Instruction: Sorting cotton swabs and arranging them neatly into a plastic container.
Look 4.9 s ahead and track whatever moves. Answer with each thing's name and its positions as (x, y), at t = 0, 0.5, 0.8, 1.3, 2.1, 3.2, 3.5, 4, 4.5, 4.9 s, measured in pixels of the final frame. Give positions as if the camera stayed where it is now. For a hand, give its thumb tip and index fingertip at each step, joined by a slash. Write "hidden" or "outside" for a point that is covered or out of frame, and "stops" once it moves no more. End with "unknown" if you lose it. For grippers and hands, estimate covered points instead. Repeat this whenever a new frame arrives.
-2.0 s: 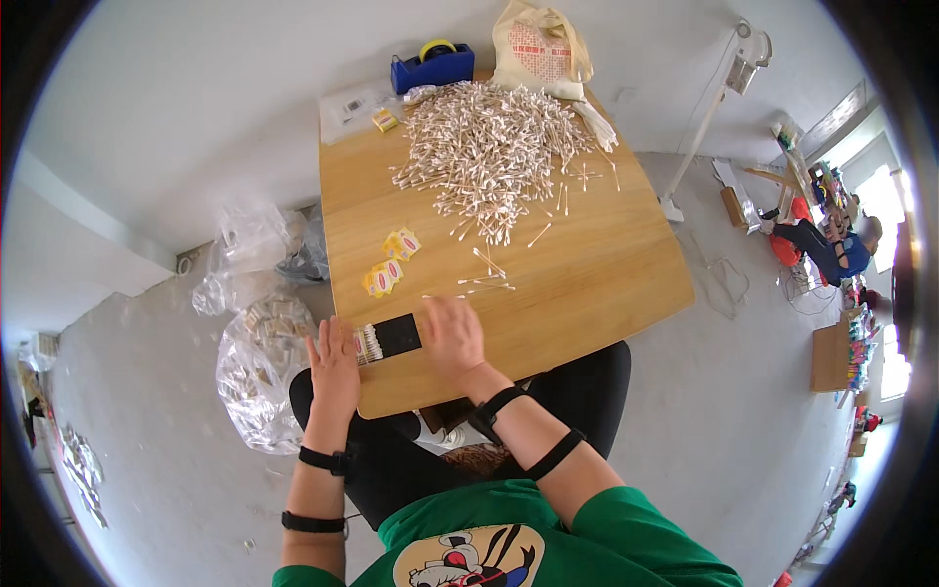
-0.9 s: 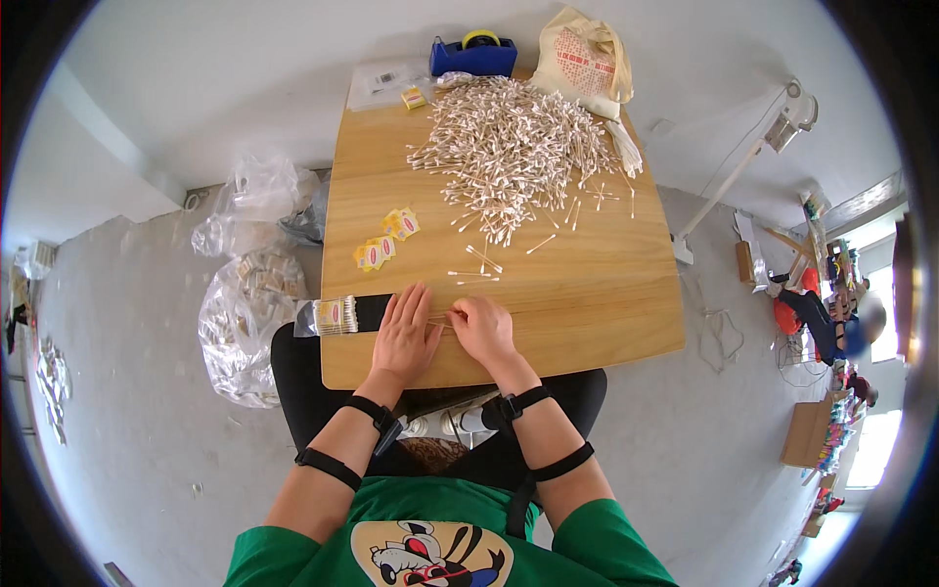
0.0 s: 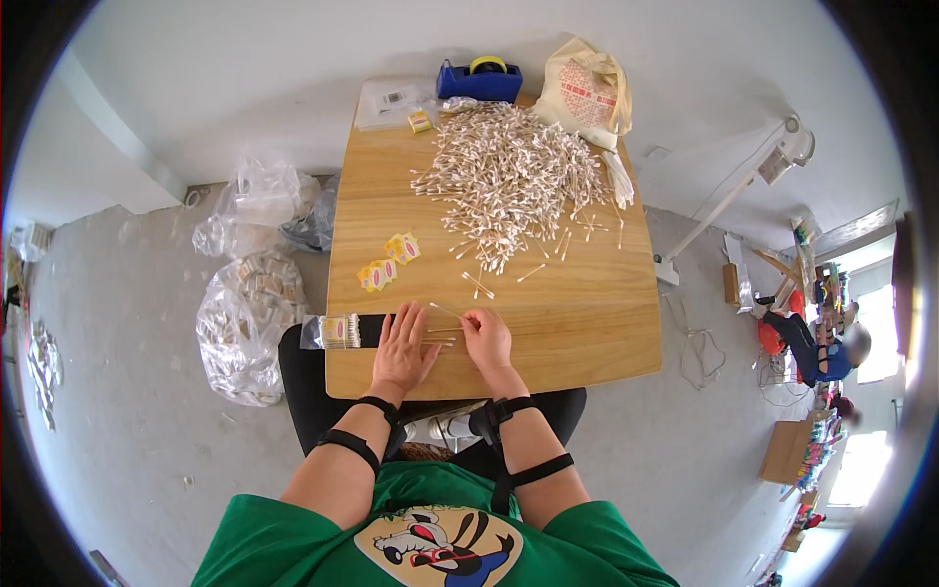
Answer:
single cotton swab: hidden hidden hidden hidden (501, 318) (483, 388) (467, 387) hidden hidden hidden
right hand: (463, 321)/(466, 319) (487, 296)/(495, 291) (476, 319)/(480, 317) (455, 322)/(458, 319) (510, 328)/(512, 327) (506, 384)/(509, 375) (475, 387)/(473, 386) (456, 390)/(456, 384) (542, 283)/(540, 269) (472, 319)/(473, 315)

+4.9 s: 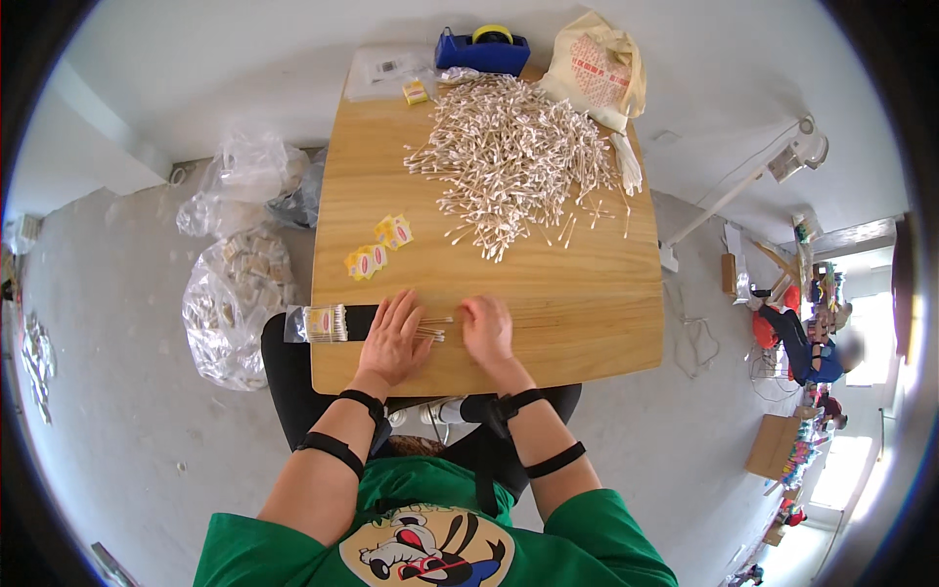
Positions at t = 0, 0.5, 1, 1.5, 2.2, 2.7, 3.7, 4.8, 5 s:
left hand: (428, 338)/(422, 312) (430, 337)/(423, 312) (429, 335)/(422, 308) (430, 336)/(422, 306) (430, 335)/(425, 303) (425, 335)/(420, 304) (400, 297)/(386, 268) unknown
right hand: (470, 307)/(470, 304) (498, 256)/(510, 254) (500, 293)/(508, 290) (487, 297)/(492, 293) (465, 272)/(472, 268) (463, 301)/(466, 299) (469, 302)/(466, 289) (465, 321)/(455, 320) (458, 326)/(450, 329)

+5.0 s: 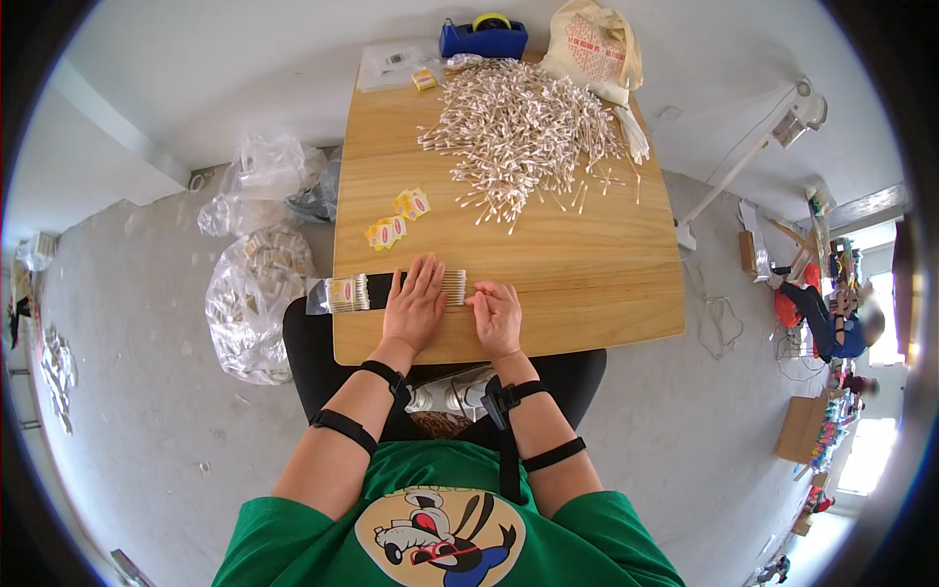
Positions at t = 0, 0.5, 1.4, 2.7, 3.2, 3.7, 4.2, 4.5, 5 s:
row of cotton swabs: (449, 288) (449, 289) (451, 289) (451, 290) (449, 288) (450, 282) (443, 290) (415, 288) (393, 292)
clear plastic swab packet: (339, 293) (339, 293) (339, 293) (339, 293) (339, 293) (339, 293) (339, 293) (362, 292) (359, 295)
right hand: (478, 293)/(470, 298) (477, 292)/(470, 298) (476, 292)/(470, 295) (474, 286)/(471, 287) (457, 299)/(465, 268) (453, 299)/(463, 265) (450, 305)/(459, 270) (425, 302)/(432, 267) (401, 305)/(404, 268)

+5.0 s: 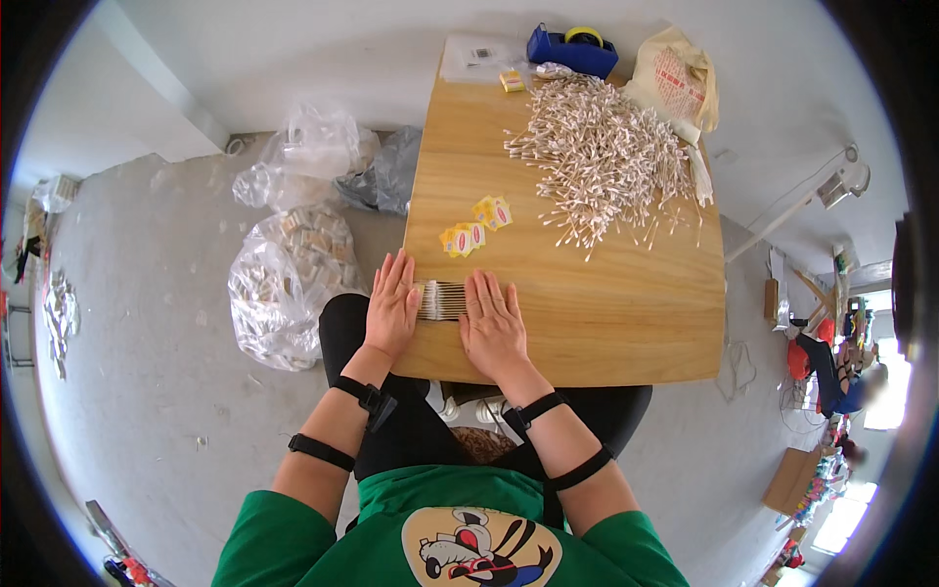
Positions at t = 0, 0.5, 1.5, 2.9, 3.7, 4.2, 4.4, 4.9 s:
row of cotton swabs: (456, 301) (444, 299) (417, 300) hidden hidden hidden hidden hidden
clear plastic swab packet: (421, 299) (422, 298) (411, 300) (400, 295) stops
left hand: (417, 290)/(411, 257) (416, 288)/(412, 256) (350, 268)/(384, 247) (510, 313)/(509, 282) (515, 313)/(521, 287) (509, 314)/(520, 289) (500, 308)/(508, 284) (511, 315)/(517, 304)
right hand: (463, 316)/(472, 278) (446, 315)/(458, 278) (443, 285)/(447, 260) (585, 242)/(589, 213) (549, 296)/(550, 268) (544, 311)/(544, 303) (552, 290)/(554, 284) (567, 293)/(573, 289)

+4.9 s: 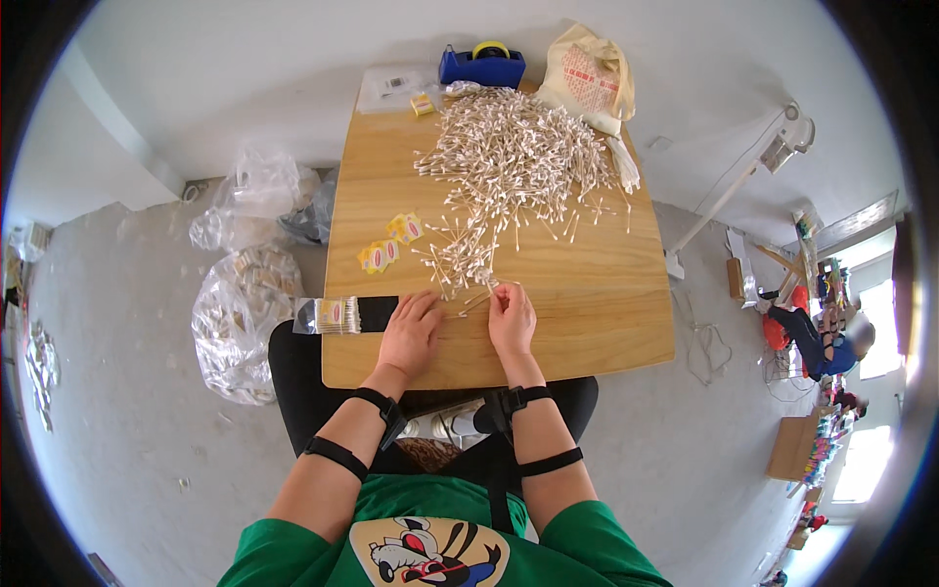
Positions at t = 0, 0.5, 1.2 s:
right hand: (494, 297)/(498, 293) (499, 323)/(501, 321) (487, 325)/(492, 324)

